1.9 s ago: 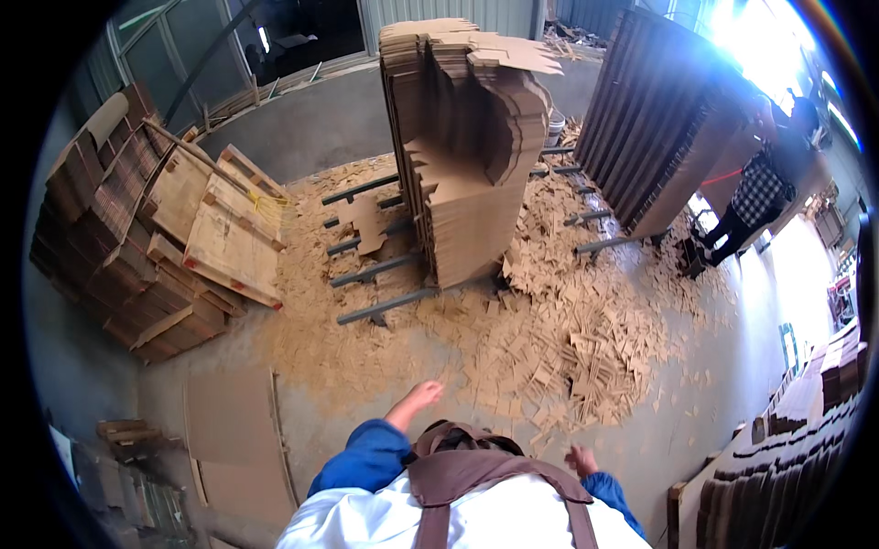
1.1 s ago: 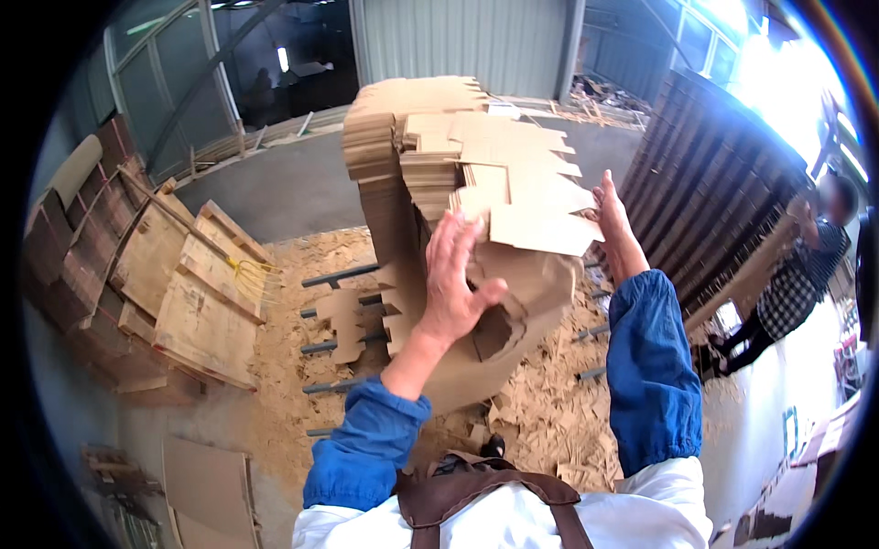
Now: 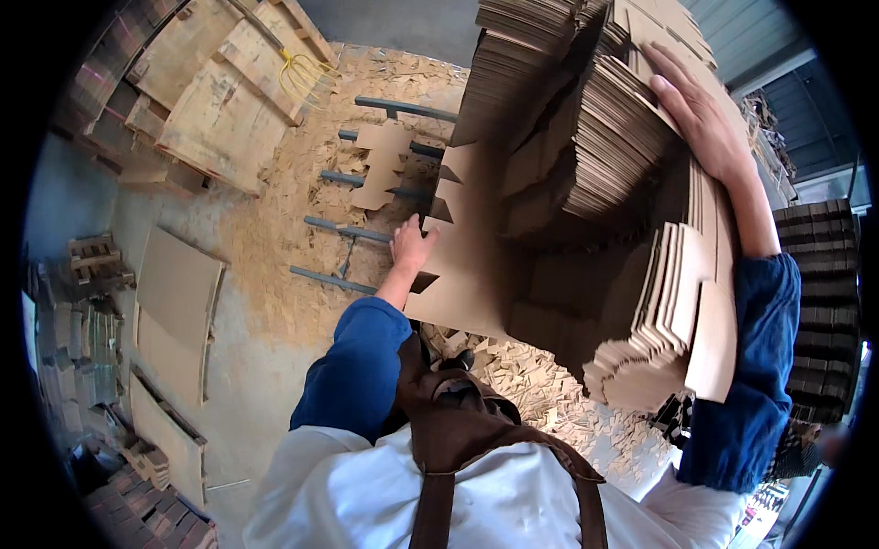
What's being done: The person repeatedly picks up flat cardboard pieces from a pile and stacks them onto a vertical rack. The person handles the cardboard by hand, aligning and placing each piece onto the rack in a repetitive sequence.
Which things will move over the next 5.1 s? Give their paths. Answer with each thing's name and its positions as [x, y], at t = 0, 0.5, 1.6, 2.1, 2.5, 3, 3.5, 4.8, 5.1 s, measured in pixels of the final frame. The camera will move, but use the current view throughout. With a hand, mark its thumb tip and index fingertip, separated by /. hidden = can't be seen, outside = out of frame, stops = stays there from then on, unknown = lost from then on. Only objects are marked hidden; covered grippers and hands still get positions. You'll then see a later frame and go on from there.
die-cut cardboard blank bundle: [467, 240] [462, 241] [456, 240] [387, 267] [288, 328] [230, 292] [202, 315] [279, 263] [288, 255]
left hand: [438, 229]/[414, 215] [436, 223]/[426, 219] [445, 231]/[441, 222] [350, 279]/[346, 269] [242, 329]/[248, 318] [210, 328]/[207, 314] [197, 367]/[193, 353] [259, 272]/[267, 266] [266, 260]/[267, 259]
right hand: [657, 83]/[651, 47] [649, 78]/[641, 41] [655, 72]/[643, 34] [667, 75]/[656, 41] [779, 331]/[779, 187] [318, 374]/[338, 346] [292, 383]/[321, 370] [467, 439]/[477, 434] [470, 444]/[477, 442]

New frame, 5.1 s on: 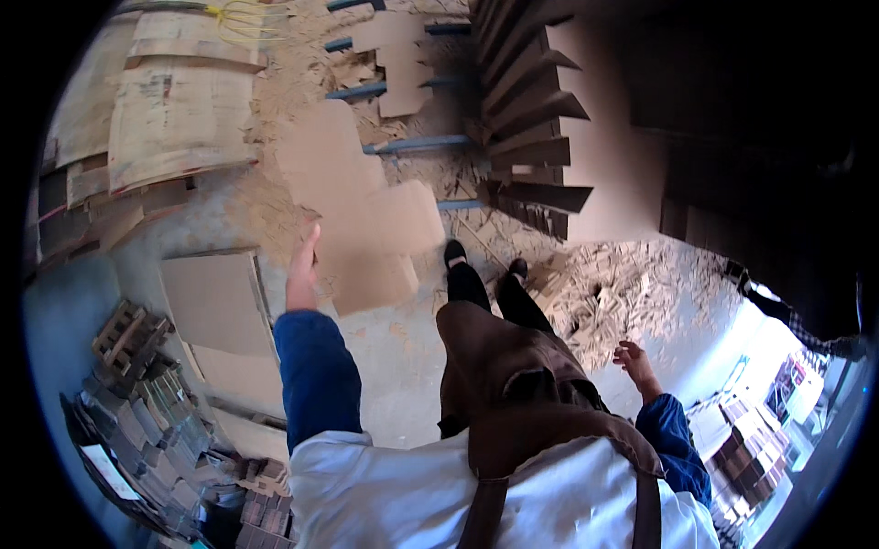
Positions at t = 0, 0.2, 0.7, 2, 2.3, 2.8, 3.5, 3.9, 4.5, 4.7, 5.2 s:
die-cut cardboard blank bundle: [354, 213] [383, 175] stops
die-cut cardboard blank bundle: [611, 137] [611, 137] [611, 137] [619, 143] [602, 139] [458, 271] [361, 323] [356, 352] [335, 318] [356, 310] [365, 302]
cardboard offcut strip: hidden hidden hidden hidden hidden [620, 249] [530, 305] [457, 345] hidden hidden hidden
left hand: [318, 229]/[314, 225] [341, 228]/[329, 224] [561, 141]/[529, 124] [625, 128]/[608, 117] [584, 139]/[572, 127] [387, 315]/[372, 298] [360, 385]/[345, 372] [301, 359]/[312, 330] [292, 352]/[310, 329] [315, 339]/[338, 315] [335, 332]/[340, 320]
right hand: [618, 350]/[618, 344] [619, 354]/[620, 350] [842, 312]/[845, 299] unknown

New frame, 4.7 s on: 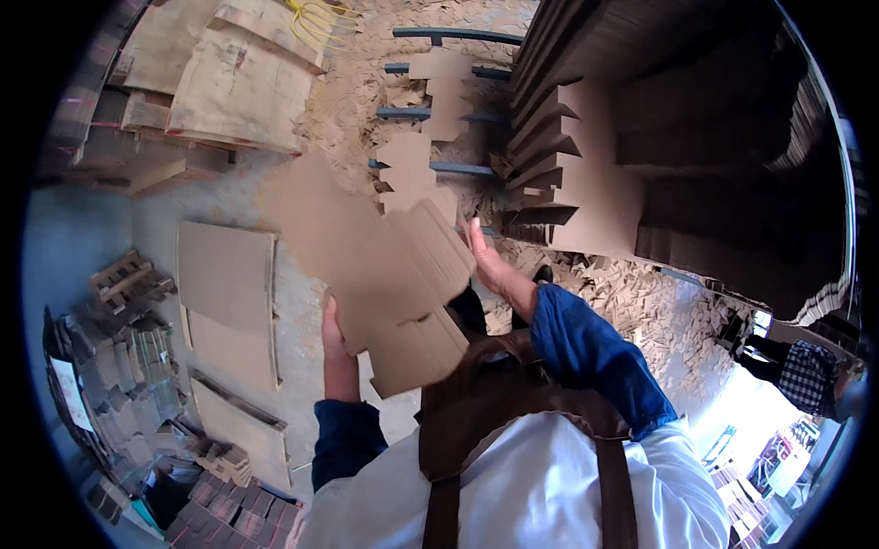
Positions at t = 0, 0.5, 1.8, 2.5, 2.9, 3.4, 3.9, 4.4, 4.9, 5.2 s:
die-cut cardboard blank bundle: [374, 268] [384, 274] [431, 183] stops
die-cut cardboard blank bundle: [597, 172] [597, 172] [597, 172] [591, 168] [596, 170] [560, 218] [494, 229] [441, 242] [459, 204] [438, 187]
cardboard offcut strip: hidden hidden hidden hidden hidden hidden [621, 337] [599, 329] [571, 320] [663, 287]
left hand: [329, 293]/[353, 280] [345, 299]/[352, 292] [549, 164]/[525, 161] [571, 162]/[558, 154] [597, 168]/[583, 156] [534, 235]/[521, 223] [436, 257]/[425, 234] [390, 281]/[378, 256] [396, 256]/[401, 228] [370, 219]/[402, 207]

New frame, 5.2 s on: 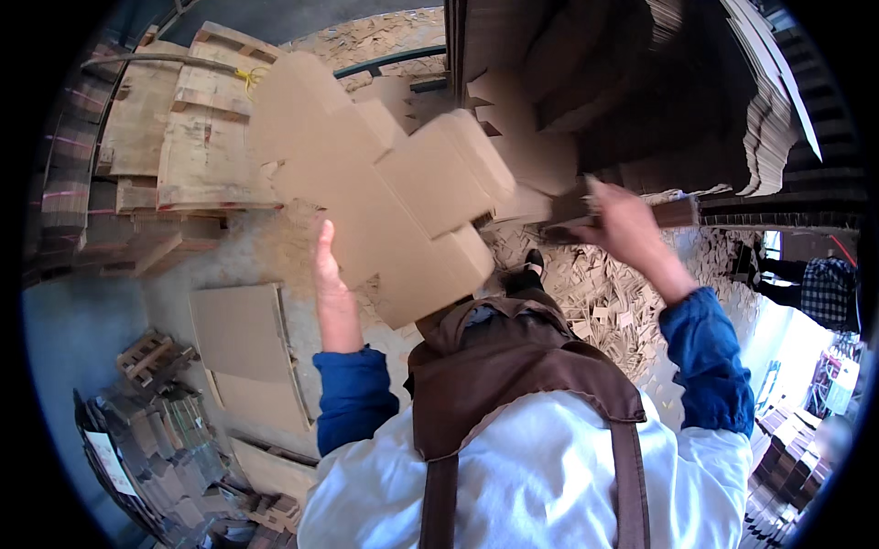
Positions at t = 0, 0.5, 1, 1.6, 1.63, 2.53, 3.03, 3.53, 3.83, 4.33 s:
die-cut cardboard blank bundle: [374, 185] [362, 265] [376, 220] [383, 210] [383, 210] [383, 210] hidden hidden hidden hidden
left hand: [322, 224]/[349, 210] [334, 288]/[332, 277] [345, 231]/[348, 228] [427, 279]/[417, 271] [435, 279]/[425, 271] [554, 229]/[542, 207] [612, 276]/[607, 265] [633, 222]/[624, 220] [677, 159]/[666, 151] [638, 72]/[620, 62]
right hand: [583, 236]/[594, 192] [570, 291]/[574, 272] [590, 319]/[597, 304] [586, 334]/[592, 324] [587, 334]/[593, 325] [653, 378]/[648, 377] [652, 368]/[644, 372] [694, 334]/[688, 339] [728, 289]/[723, 291] [725, 234]/[721, 236]

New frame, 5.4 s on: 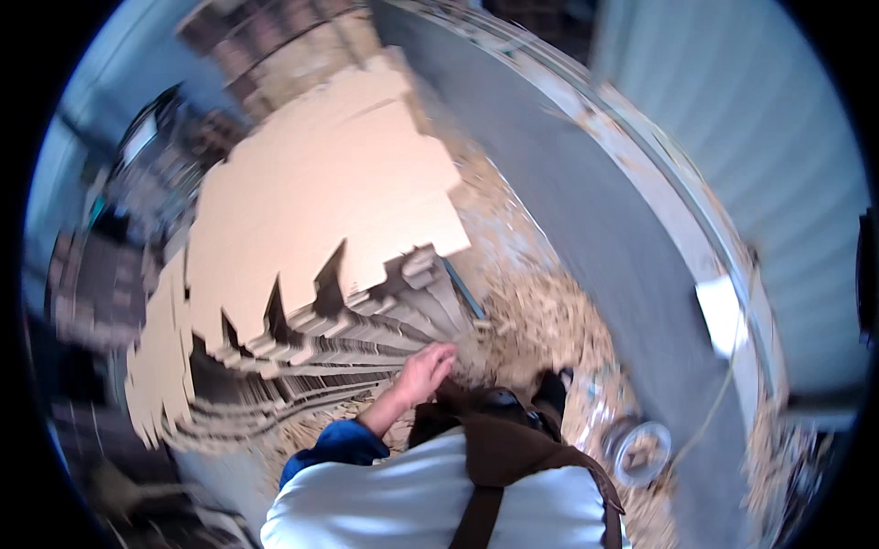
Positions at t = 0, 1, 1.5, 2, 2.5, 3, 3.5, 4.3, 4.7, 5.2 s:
single flat cardboard blank: [359, 249] [359, 249] [359, 249] [359, 249] [359, 249] [359, 249] [359, 249] [396, 211] [319, 176] [217, 134]
batch of wide die-cut cardboard sheets: [323, 192] [295, 212] [310, 232] [302, 231] [300, 214] [293, 203] stops
left hand: [451, 363]/[450, 347] [346, 292]/[307, 287] [306, 370]/[288, 349] [348, 400]/[337, 391] [388, 405]/[380, 393] [542, 335]/[540, 322] [568, 258]/[575, 259] [403, 209]/[412, 209] [328, 138]/[324, 141] [311, 61]/[301, 68]
right hand: [575, 463]/[573, 464] [436, 205]/[388, 205] [370, 55]/[349, 72] [253, 158]/[247, 199] [250, 165]/[249, 208] [317, 172]/[321, 184] [396, 223]/[400, 228] [396, 167]/[393, 171] [379, 133]/[377, 137] [326, 103]/[312, 112]

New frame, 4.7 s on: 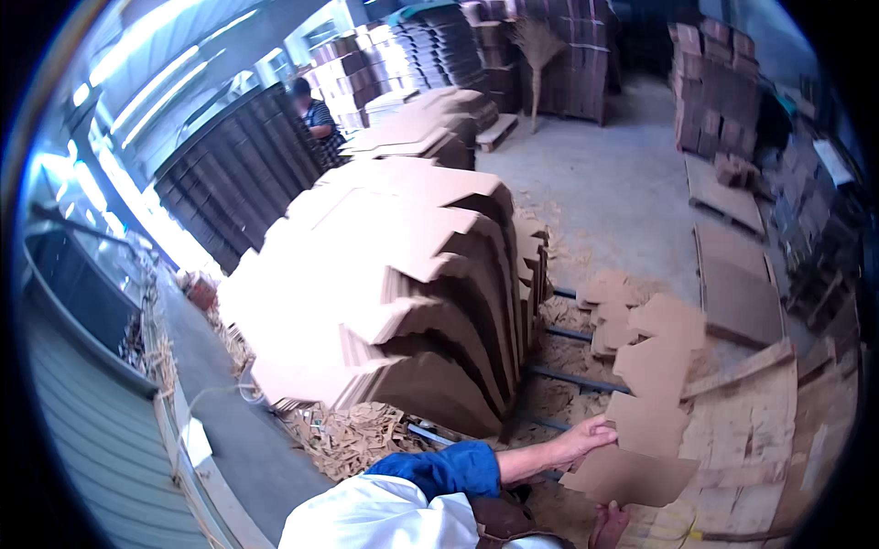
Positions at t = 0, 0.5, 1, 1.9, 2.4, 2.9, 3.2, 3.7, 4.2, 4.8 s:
single flat cardboard blank: [646, 405] [586, 203] [251, 204] [322, 253] [282, 255] [263, 246] stops
die-cut cardboard blank bundle: hidden hidden hidden [462, 259] [462, 259] [462, 256] [458, 252] [465, 249] [507, 272] [613, 314]
left hand: [614, 432]/[624, 426] [461, 420]/[502, 402] [198, 172]/[211, 164] [287, 228]/[300, 211] [308, 258]/[332, 225] [330, 237]/[356, 210] [332, 234]/[357, 205] [344, 237]/[369, 207] [358, 242]/[385, 211] [349, 239]/[378, 211]
right hand: [607, 508]/[611, 503] [619, 457]/[625, 425] [484, 385]/[488, 367] [491, 229]/[518, 245] [483, 238]/[505, 265] [475, 226]/[494, 256] [474, 209]/[484, 227] [481, 212]/[502, 231] [528, 250]/[554, 256] [685, 356]/[697, 332]

